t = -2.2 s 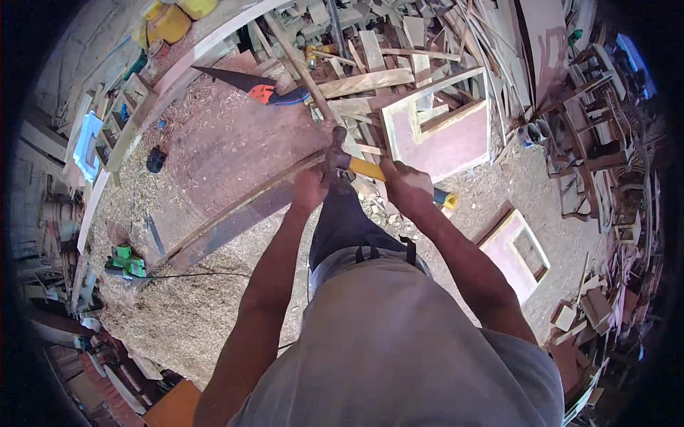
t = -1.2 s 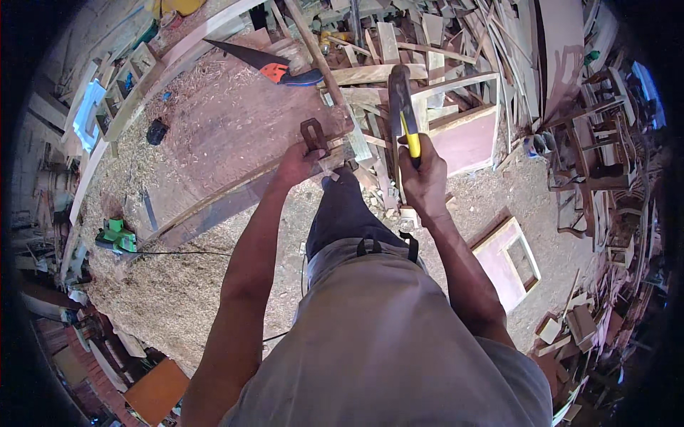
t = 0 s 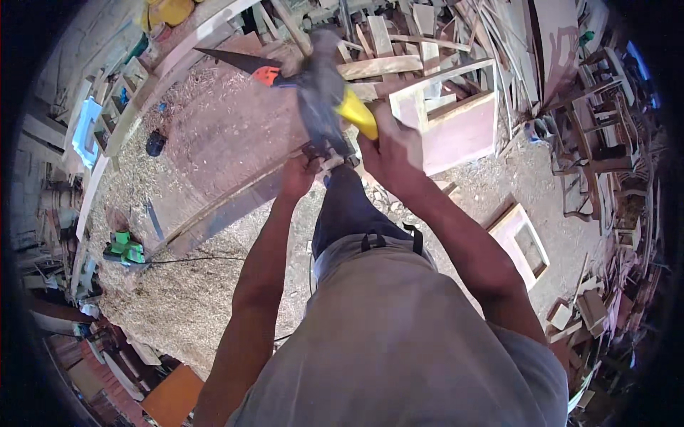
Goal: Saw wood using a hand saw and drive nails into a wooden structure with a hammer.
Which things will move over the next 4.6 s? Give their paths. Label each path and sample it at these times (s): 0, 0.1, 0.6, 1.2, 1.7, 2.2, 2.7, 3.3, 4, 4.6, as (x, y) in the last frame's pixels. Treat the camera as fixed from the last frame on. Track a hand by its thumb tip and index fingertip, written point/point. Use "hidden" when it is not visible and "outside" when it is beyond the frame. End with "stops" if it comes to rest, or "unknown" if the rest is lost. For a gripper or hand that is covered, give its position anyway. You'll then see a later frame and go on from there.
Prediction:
claw hammer with yellow and black handle: (361, 118) (369, 144) (421, 136) (437, 137) (436, 100) (375, 101) (391, 87) (412, 106) (378, 108) (381, 149)
rusty slotted metal plane blade: (312, 152) (311, 150) (306, 141) (321, 127) (322, 129) (325, 137) (324, 139) (327, 141) (326, 139) (333, 148)
left hand: (321, 163)/(319, 158) (318, 159)/(317, 154) (321, 150)/(318, 149) (329, 141)/(329, 138) (330, 144)/(328, 140) (333, 149)/(325, 148) (329, 152)/(324, 151) (331, 146)/(332, 141) (331, 152)/(327, 150) (328, 159)/(328, 153)
right hand: (363, 138)/(368, 124) (366, 144)/(367, 131) (415, 150)/(423, 145) (430, 150)/(432, 145) (420, 107)/(420, 96) (384, 118)/(388, 104) (389, 114)/(396, 97) (383, 117)/(385, 103) (389, 128)/(391, 105) (387, 152)/(386, 136)

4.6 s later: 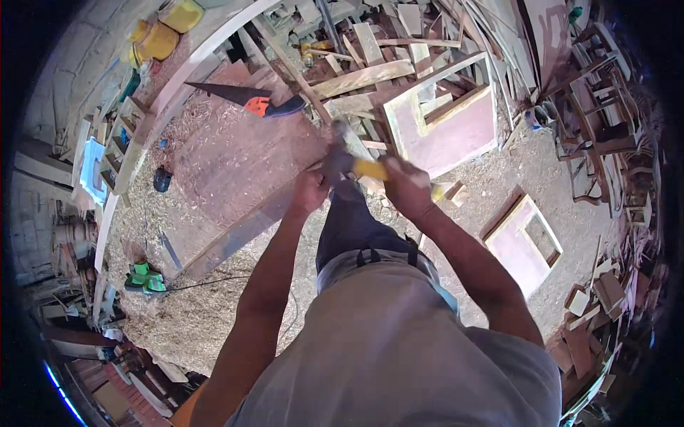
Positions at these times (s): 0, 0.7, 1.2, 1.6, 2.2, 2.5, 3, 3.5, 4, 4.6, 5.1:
claw hammer with yellow and black handle: (376, 171) (424, 197) (448, 261) (463, 271) (459, 242) (446, 209) (428, 186) (405, 163) (353, 168) (356, 145) (343, 171)
rusty slotted metal plane blade: (333, 168) (342, 177) (358, 192) (362, 217) (296, 174) (307, 159) (308, 158) (309, 162) (310, 168) (310, 175) (324, 193)
left hand: (330, 179)/(329, 173) (342, 191)/(344, 179) (348, 196)/(348, 178) (350, 220)/(351, 207) (310, 181)/(311, 175) (315, 174)/(314, 166) (318, 173)/(317, 166) (320, 175)/(315, 169) (320, 184)/(316, 179) (316, 185)/(313, 182) (314, 186)/(312, 180)
right hand: (382, 172)/(379, 158) (426, 213)/(429, 206) (448, 273)/(451, 270) (459, 283)/(462, 278) (456, 257)/(459, 251) (440, 223)/(443, 216) (421, 202)/(425, 195) (401, 177)/(406, 173) (363, 172)/(355, 158) (349, 161)/(350, 138) (349, 172)/(341, 156)

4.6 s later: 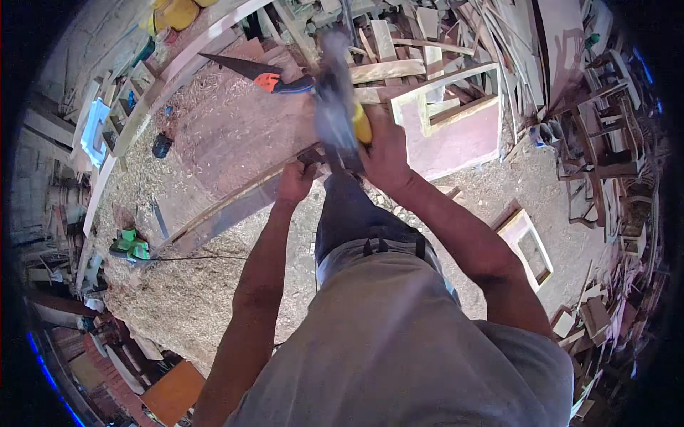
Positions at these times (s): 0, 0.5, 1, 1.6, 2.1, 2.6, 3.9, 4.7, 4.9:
claw hammer with yellow and black handle: (360, 123) (343, 151) (431, 171) (425, 180) (416, 162) (402, 114) (380, 123) (373, 152) (369, 133)
rusty slotted metal plane blade: (310, 157) (321, 176) (333, 196) (319, 134) (321, 134) (321, 137) (319, 150) (328, 183) (330, 192)
left hand: (314, 167)/(312, 164) (312, 167)/(311, 162) (329, 189)/(331, 174) (326, 146)/(329, 143) (330, 145)/(328, 145) (328, 149)/(322, 145) (326, 160)/(323, 157) stops
right hand: (351, 138)/(355, 115) (350, 153)/(344, 135) (433, 186)/(436, 175) (423, 195)/(428, 189) (414, 174)/(419, 169) (391, 124)/(401, 117) (382, 141)/(389, 125) (382, 157)/(381, 143) (375, 152)/(378, 135)

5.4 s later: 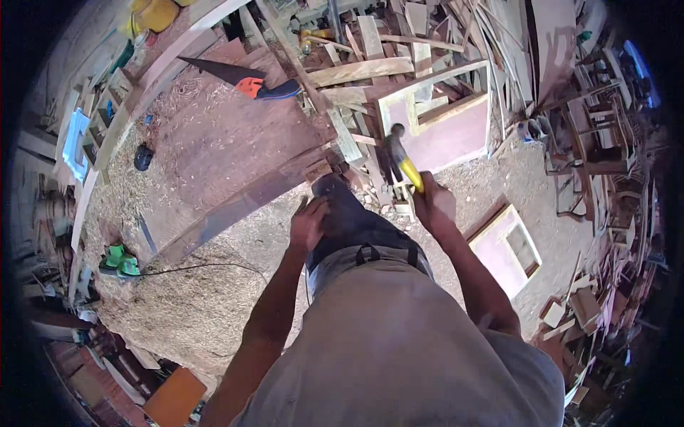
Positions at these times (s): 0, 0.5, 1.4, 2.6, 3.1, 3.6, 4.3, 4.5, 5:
claw hammer with yellow and black handle: (413, 175) (388, 158) (342, 163) (372, 148) (354, 160) (363, 163) (376, 133) (374, 130) (368, 174)
rusty slotted metal plane blade: (326, 222) (297, 163) hidden (305, 162) hidden hidden (304, 160) (290, 165) (257, 178)
left hand: (326, 210)/(328, 199) (305, 169)/(304, 164) (306, 176)/(304, 164) (313, 169)/(313, 166) (313, 169)/(311, 162) (321, 192)/(319, 180) (316, 165)/(313, 161) (316, 172)/(310, 159) (320, 183)/(315, 172)
right hand: (416, 191)/(420, 180) (392, 171)/(394, 159) (348, 174)/(352, 162) (370, 163)/(374, 140) (368, 167)/(362, 154) (373, 172)/(372, 159) (384, 154)/(385, 130) (378, 153)/(383, 130) (378, 179)/(371, 162)

